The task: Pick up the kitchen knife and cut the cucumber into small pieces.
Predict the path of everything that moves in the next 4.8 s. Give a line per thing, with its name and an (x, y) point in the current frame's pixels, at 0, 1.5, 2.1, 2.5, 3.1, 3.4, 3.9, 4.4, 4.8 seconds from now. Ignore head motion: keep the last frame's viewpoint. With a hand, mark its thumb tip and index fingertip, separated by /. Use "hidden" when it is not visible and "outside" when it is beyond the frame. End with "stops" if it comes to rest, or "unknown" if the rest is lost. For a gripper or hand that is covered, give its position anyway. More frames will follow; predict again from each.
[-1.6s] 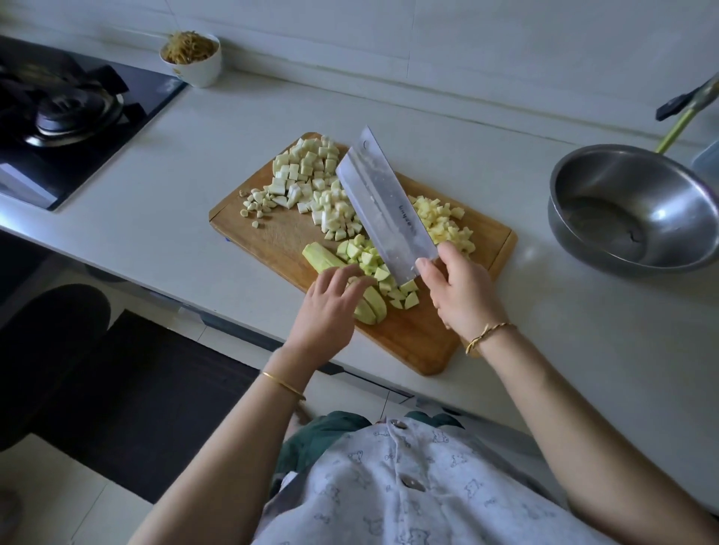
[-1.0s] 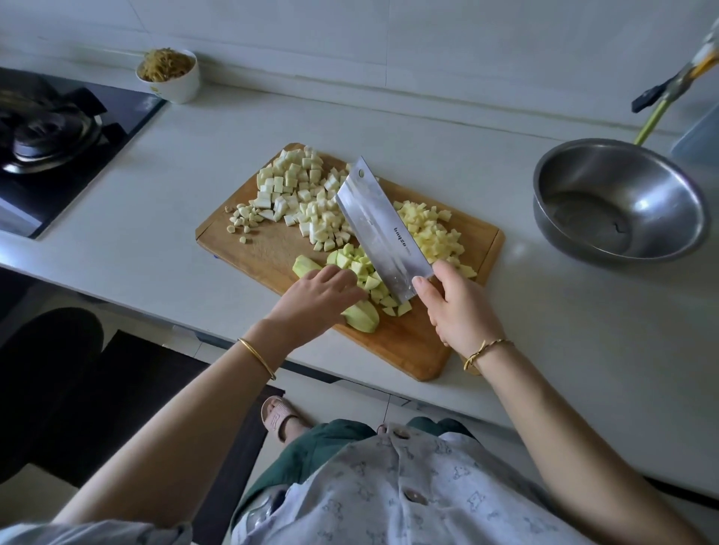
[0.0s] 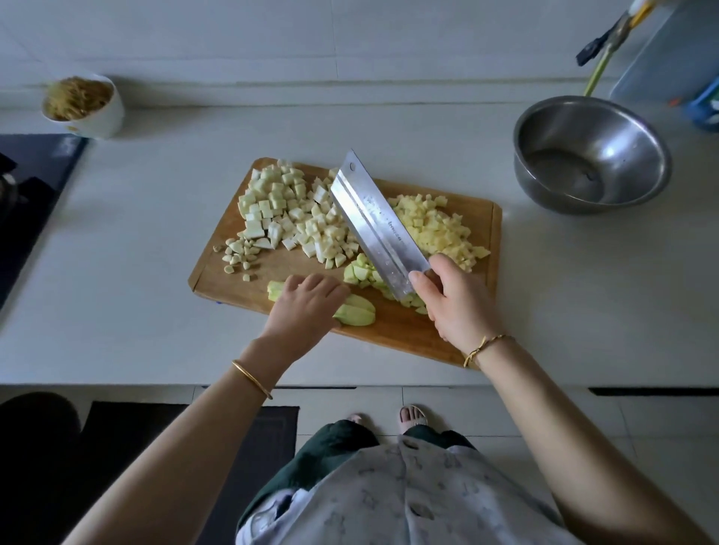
steel cleaver: (382, 227) (348, 253) (334, 262) (341, 264) (349, 255) (343, 265) (345, 251) (339, 263) (345, 249)
peeled cucumber strips: (321, 303) (307, 324) (306, 324) (313, 329) (313, 329) (313, 330) (312, 330) (312, 331) (316, 325)
left hand: (327, 335)/(339, 296) (328, 323)/(331, 287) (325, 317)/(328, 287) (334, 318)/(337, 290) (335, 321)/(337, 296) (336, 319)/(338, 295) (339, 320)/(336, 301) stops
right hand: (411, 270)/(432, 285) (388, 283)/(402, 288) (374, 289)/(388, 290) (383, 293)/(397, 294) (392, 287)/(412, 293) (384, 293)/(401, 296) (388, 283)/(407, 290) (381, 292)/(396, 295) (388, 282)/(407, 287)

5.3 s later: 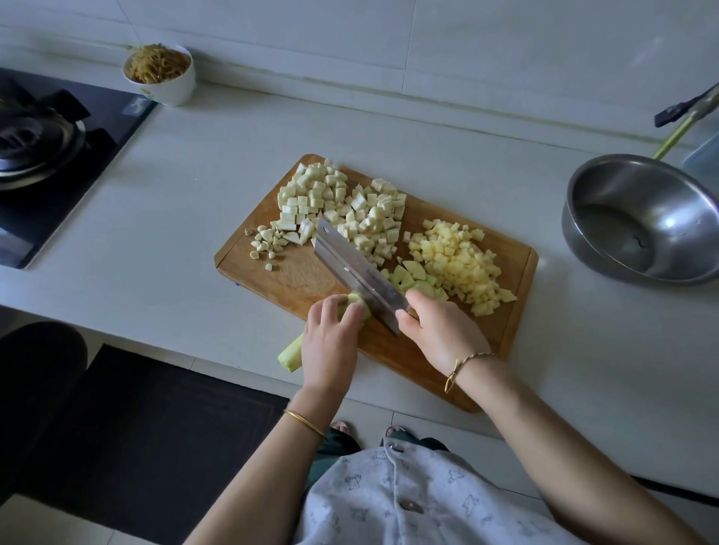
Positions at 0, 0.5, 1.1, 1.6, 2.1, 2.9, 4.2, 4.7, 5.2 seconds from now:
steel cleaver: (363, 275) (370, 261) (363, 271) (368, 265) (361, 270) (361, 270) (370, 253) (354, 267) (368, 250)
peeled cucumber strips: (325, 331) (328, 331) (328, 331) (332, 328) (329, 328) (333, 326) (337, 323) stops
right hand: (400, 306)/(415, 316) (408, 302)/(425, 312) (400, 306)/(417, 316) (407, 301)/(425, 313) (398, 301)/(414, 312) (399, 301)/(413, 310) (409, 290)/(431, 305) (392, 295)/(407, 303) (406, 288)/(427, 304)

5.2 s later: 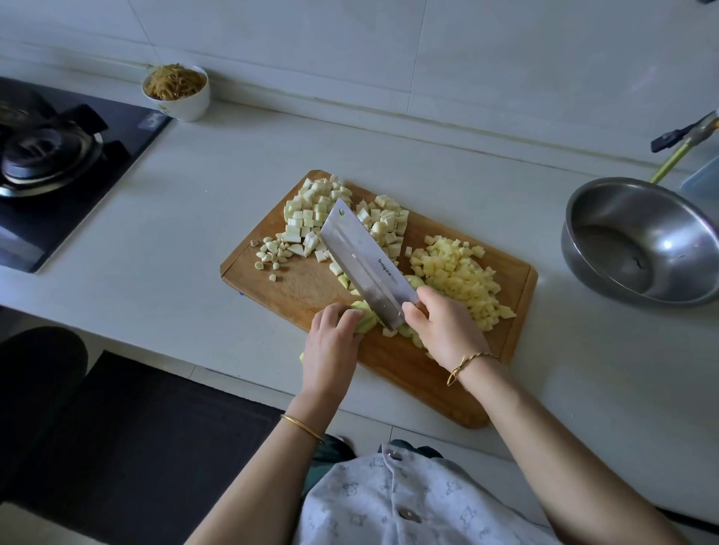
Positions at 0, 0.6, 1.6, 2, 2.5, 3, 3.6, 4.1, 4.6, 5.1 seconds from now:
steel cleaver: (370, 264) (354, 278) (354, 280) (363, 271) (353, 279) (360, 262) (350, 280) (359, 264) (347, 277) (362, 267)
right hand: (406, 302)/(427, 318) (390, 307)/(405, 316) (391, 308)/(407, 319) (399, 307)/(418, 323) (393, 305)/(408, 317) (397, 298)/(418, 314) (386, 310)/(401, 322) (396, 300)/(416, 315) (383, 308)/(397, 319) (399, 303)/(418, 319)

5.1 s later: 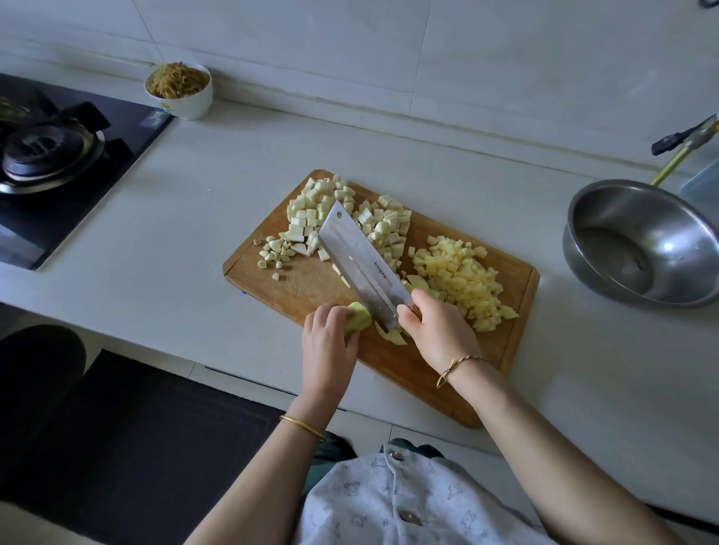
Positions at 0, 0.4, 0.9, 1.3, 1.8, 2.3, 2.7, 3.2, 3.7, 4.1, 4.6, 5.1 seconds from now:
steel cleaver: (366, 266) (359, 272) (362, 260) (354, 273) (362, 262) (352, 277) (361, 265) (356, 276) (359, 267) (352, 278) (358, 262) (354, 273)
right hand: (402, 303)/(422, 319) (393, 303)/(408, 316) (397, 298)/(417, 314) (390, 303)/(404, 316) (397, 301)/(415, 318) (387, 308)/(401, 322) (397, 302)/(414, 319) (391, 308)/(405, 322) (396, 303)/(413, 319) (387, 307)/(401, 322) (394, 299)/(413, 316) (389, 305)/(404, 322)

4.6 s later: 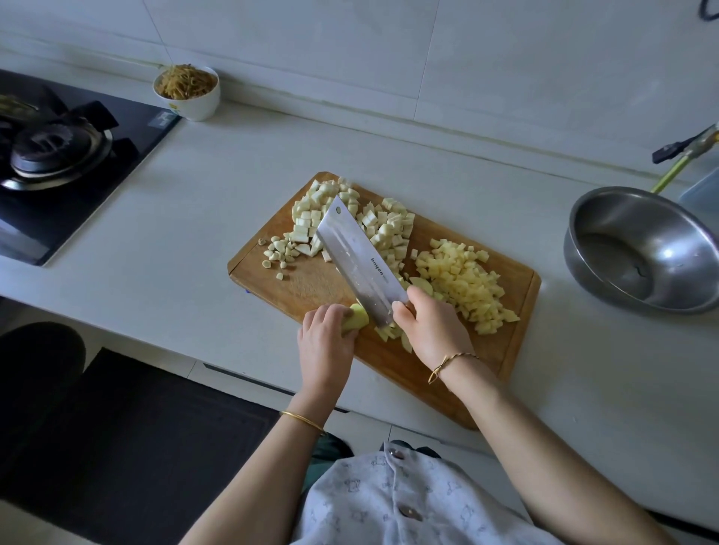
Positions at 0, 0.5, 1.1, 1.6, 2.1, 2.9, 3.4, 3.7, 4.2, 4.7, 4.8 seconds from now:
steel cleaver: (363, 263) (359, 273) (354, 275) (358, 265) (351, 277) stops
right hand: (397, 300)/(417, 317) (392, 306)/(407, 323) (389, 306)/(403, 321) (390, 302)/(409, 318) (386, 307)/(402, 320) (382, 308)/(397, 325) (386, 306)/(403, 321) (382, 310)/(398, 327) (386, 306)/(402, 321) stops

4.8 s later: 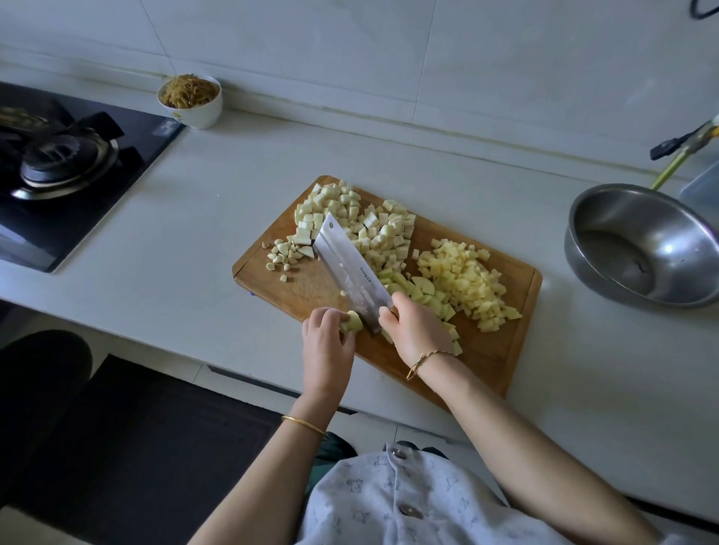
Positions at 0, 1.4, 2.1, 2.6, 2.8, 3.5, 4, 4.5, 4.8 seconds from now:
steel cleaver: (354, 273) (348, 282) (347, 277) (351, 275) (349, 278) (373, 262) (379, 266) (392, 256) (397, 259)
left hand: (350, 330)/(347, 321) (349, 326)/(346, 322) (347, 326)/(345, 325) (348, 325)/(342, 322) (347, 327)/(342, 323) (352, 322)/(350, 317) (368, 302)/(369, 299) (354, 298)/(348, 293) (336, 291)/(337, 276)
right hand: (386, 304)/(402, 320) (381, 313)/(395, 326) (379, 310)/(393, 324) (385, 310)/(403, 326) (383, 311)/(401, 326) (405, 303)/(421, 321) (408, 303)/(422, 322) (420, 295)/(433, 311) (435, 302)/(450, 282)

